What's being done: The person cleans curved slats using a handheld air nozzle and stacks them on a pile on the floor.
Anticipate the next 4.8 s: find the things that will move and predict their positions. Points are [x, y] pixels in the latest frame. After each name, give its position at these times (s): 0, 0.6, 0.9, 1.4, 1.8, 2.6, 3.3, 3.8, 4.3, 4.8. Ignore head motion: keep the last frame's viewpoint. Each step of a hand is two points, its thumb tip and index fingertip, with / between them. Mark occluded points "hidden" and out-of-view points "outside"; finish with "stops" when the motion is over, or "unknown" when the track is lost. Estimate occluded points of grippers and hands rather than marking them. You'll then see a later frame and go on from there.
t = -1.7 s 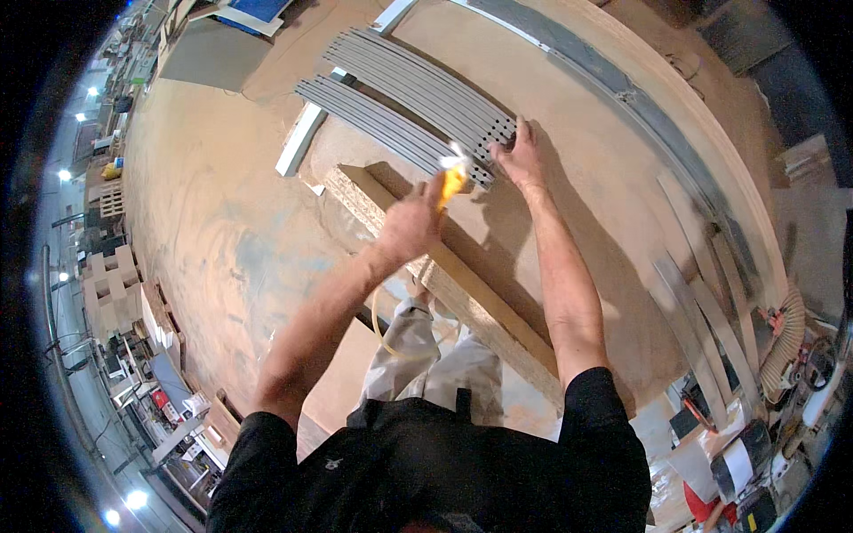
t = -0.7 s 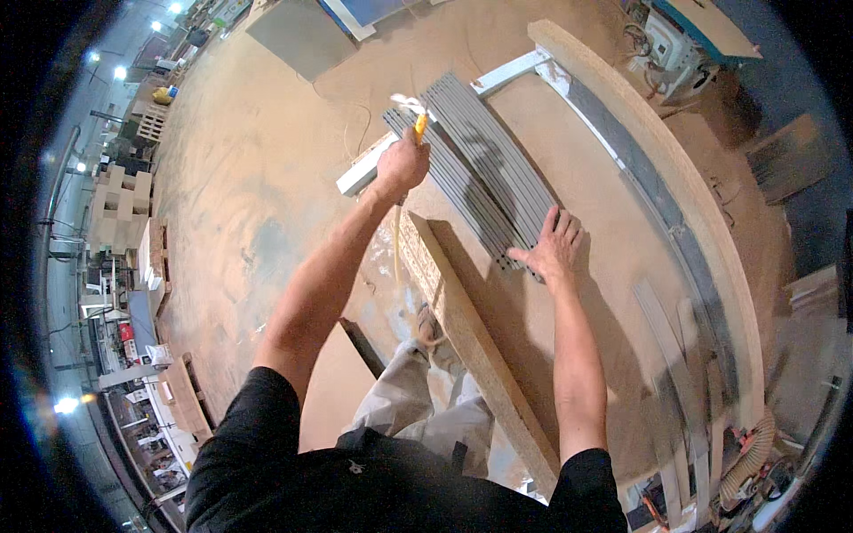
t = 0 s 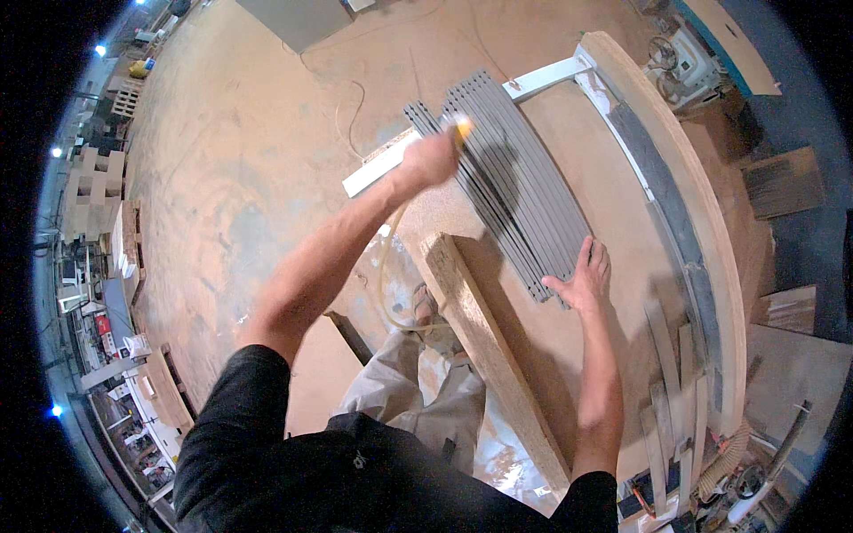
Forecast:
yellow air nozzle: [461, 129] [477, 120] [427, 152] [496, 275] [507, 287] [493, 168] [498, 241] [540, 367] [574, 368] [574, 368]
left hand: [450, 147]/[444, 135] [473, 153]/[471, 140] [428, 177]/[421, 167] [484, 302]/[483, 284] [488, 304]/[488, 283] [479, 182]/[479, 171] [483, 257]/[493, 238] [516, 364]/[539, 347] [496, 320]/[514, 312] [471, 194]/[501, 183]
right hand: [548, 280]/[592, 237] [549, 282]/[593, 237] [545, 278]/[589, 237] [544, 273]/[588, 234] [528, 286]/[577, 236] unknown

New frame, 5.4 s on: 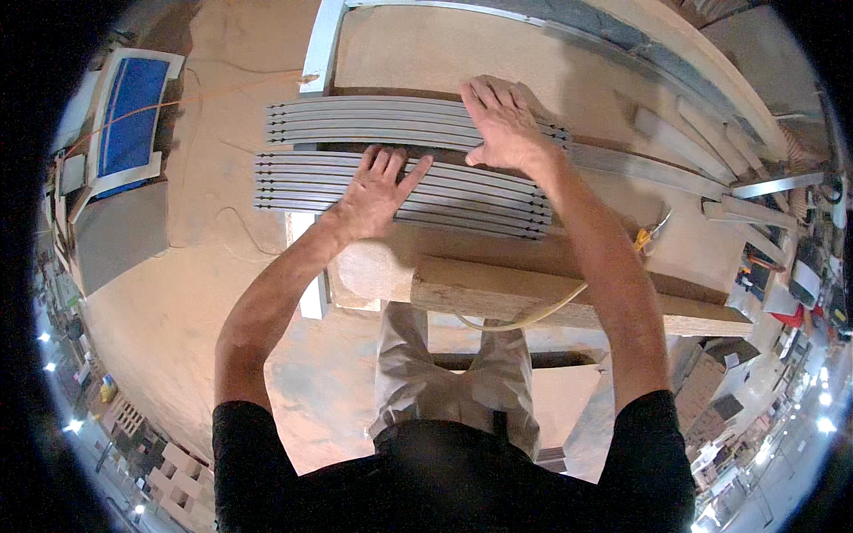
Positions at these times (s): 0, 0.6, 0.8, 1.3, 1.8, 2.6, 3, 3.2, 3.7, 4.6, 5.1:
bundle of curved gray slats: [403, 193] [297, 227] [261, 222] [544, 427] [526, 499] [554, 438] [546, 432] [551, 439] [544, 465] [539, 467] [539, 469]
bundle of curved gray slats: [416, 123] [508, 96] [628, 212] [550, 423] [478, 479] [491, 465] [495, 453] [485, 447] [451, 439] [457, 435] [469, 425]
left hand: [394, 220]/[427, 157] [258, 271]/[252, 202] [252, 283]/[237, 187] [519, 414]/[525, 376] [528, 479]/[524, 466] [539, 422]/[557, 425] [538, 413]/[550, 421] [543, 422]/[558, 423] [541, 460]/[543, 450] [534, 463]/[536, 457] [537, 464]/[534, 459]
right hand: [475, 160]/[465, 84] [505, 133]/[532, 61] [596, 277]/[610, 184] [486, 448]/[529, 423] [481, 489]/[475, 477] [490, 470]/[484, 471] [492, 460]/[488, 462] [482, 452]/[479, 458] [457, 443]/[445, 447] [459, 434]/[449, 441] [460, 428]/[456, 438]

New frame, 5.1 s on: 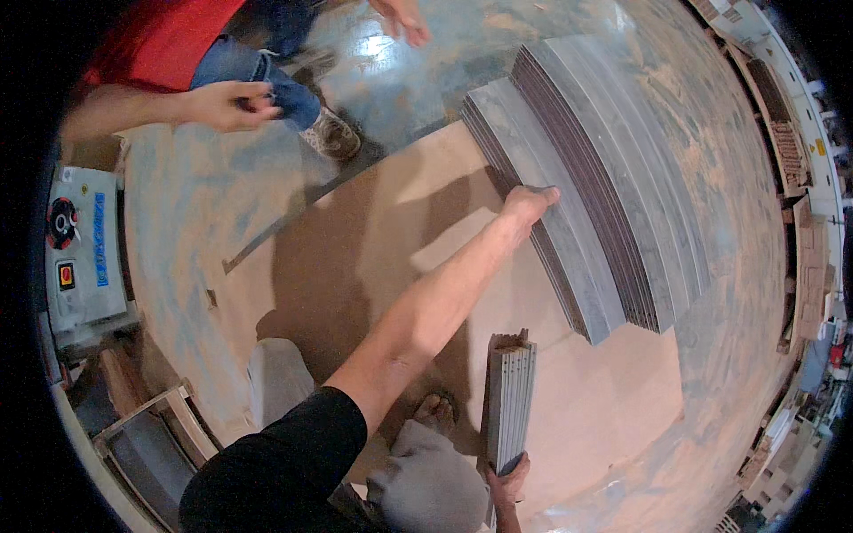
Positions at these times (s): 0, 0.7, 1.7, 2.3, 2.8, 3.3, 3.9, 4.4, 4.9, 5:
bundle of curved gray slats: [549, 213] [495, 220] stops
bundle of curved gray slats: [509, 406] [497, 363] [437, 327] [412, 337] [355, 349] [328, 335] [300, 332] [313, 312] [416, 328] [422, 328]
left hand: [556, 193]/[550, 200] [480, 363]/[491, 354] [336, 286]/[404, 262] [317, 270]/[346, 250] [303, 269]/[297, 265] [326, 291]/[274, 288] [288, 289]/[257, 282] [253, 284]/[266, 262] [359, 286]/[373, 272] [364, 283]/[379, 272]
right hand: [486, 468]/[525, 452] [491, 442]/[533, 418] [515, 420]/[548, 392] [484, 425]/[509, 392] [442, 396]/[425, 394] [420, 415]/[410, 427] [416, 403]/[413, 397] [391, 413]/[413, 356] [481, 425]/[507, 391] [479, 426]/[508, 395]

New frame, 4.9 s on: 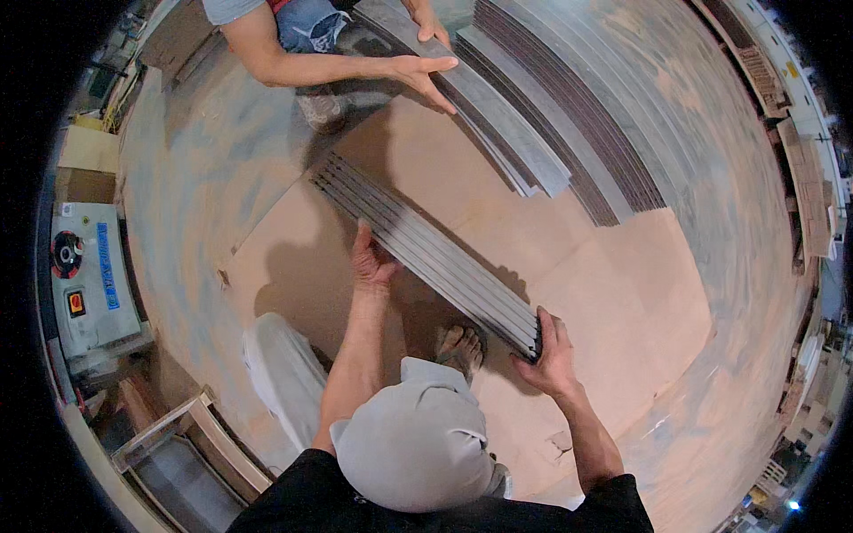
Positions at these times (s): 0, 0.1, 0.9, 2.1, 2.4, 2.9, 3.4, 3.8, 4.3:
bundle of curved gray slats: [429, 253] [436, 252] [486, 182] [507, 165] [505, 156] [506, 153] [501, 163] [515, 157] [525, 137]
left hand: [364, 222]/[377, 210] [368, 217]/[383, 206] [441, 127]/[447, 123] [481, 112]/[453, 138] [474, 106]/[455, 146] [434, 101]/[426, 117] [433, 74]/[425, 65] [430, 66]/[425, 62] [444, 61]/[448, 56]
right hand: [520, 356]/[541, 309] [518, 358]/[543, 312] [552, 291]/[581, 252] [553, 277]/[605, 267] [555, 266]/[607, 257] [558, 270]/[609, 264] [551, 273]/[595, 260] [563, 270]/[611, 270] [609, 267]/[607, 264]

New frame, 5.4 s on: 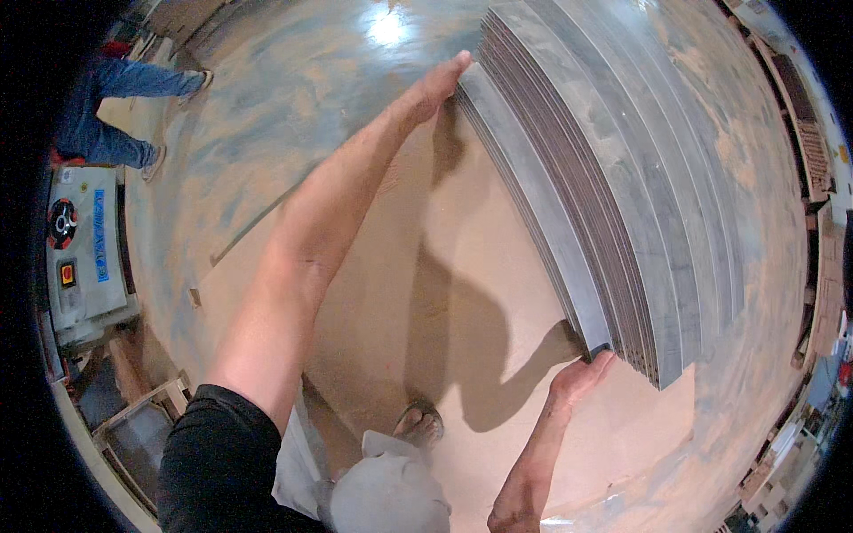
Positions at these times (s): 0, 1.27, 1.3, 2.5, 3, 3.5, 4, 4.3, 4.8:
bundle of curved gray slats: [544, 207] [525, 192] [525, 192] hidden hidden hidden hidden hidden hidden
small bundle of gray slats: hidden hidden hidden hidden [122, 476] [129, 494] [144, 500] [147, 507] [158, 518]
left hand: [469, 57]/[476, 68] [444, 171]/[458, 173] [435, 183]/[449, 186] unknown
right hand: [608, 351]/[615, 335] [589, 375]/[601, 348] [574, 380]/[592, 354] unknown

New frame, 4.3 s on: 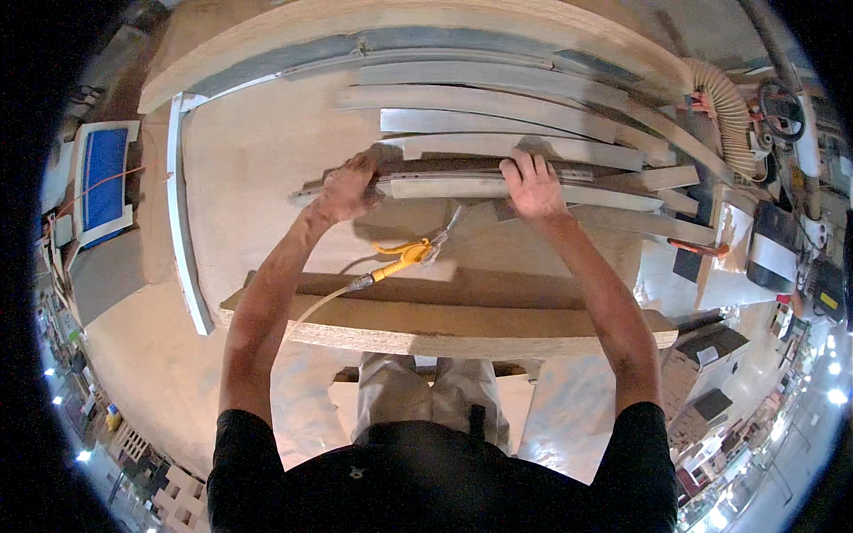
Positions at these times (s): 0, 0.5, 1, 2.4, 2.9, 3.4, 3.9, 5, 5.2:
small bundle of gray slats: [440, 181] [404, 184] [318, 193] [272, 207] stops
curved gray slat: [640, 179] [640, 179] [640, 179] [640, 179] [606, 192] [612, 194] [515, 219] [358, 108] [364, 105]
left hand: [379, 197]/[384, 166] [347, 202]/[354, 173] [310, 215]/[311, 184] [278, 213]/[284, 186] [283, 218]/[289, 191] [355, 228]/[352, 180] [439, 227]/[449, 200] [278, 112]/[282, 93] [290, 124]/[297, 80]
right hand: [510, 194]/[506, 158] [469, 194]/[467, 159] [516, 190]/[537, 159] [490, 214]/[506, 183] [577, 224]/[579, 176] [577, 220]/[569, 183] [560, 240]/[557, 200] [439, 136]/[435, 91] [435, 131]/[431, 95]

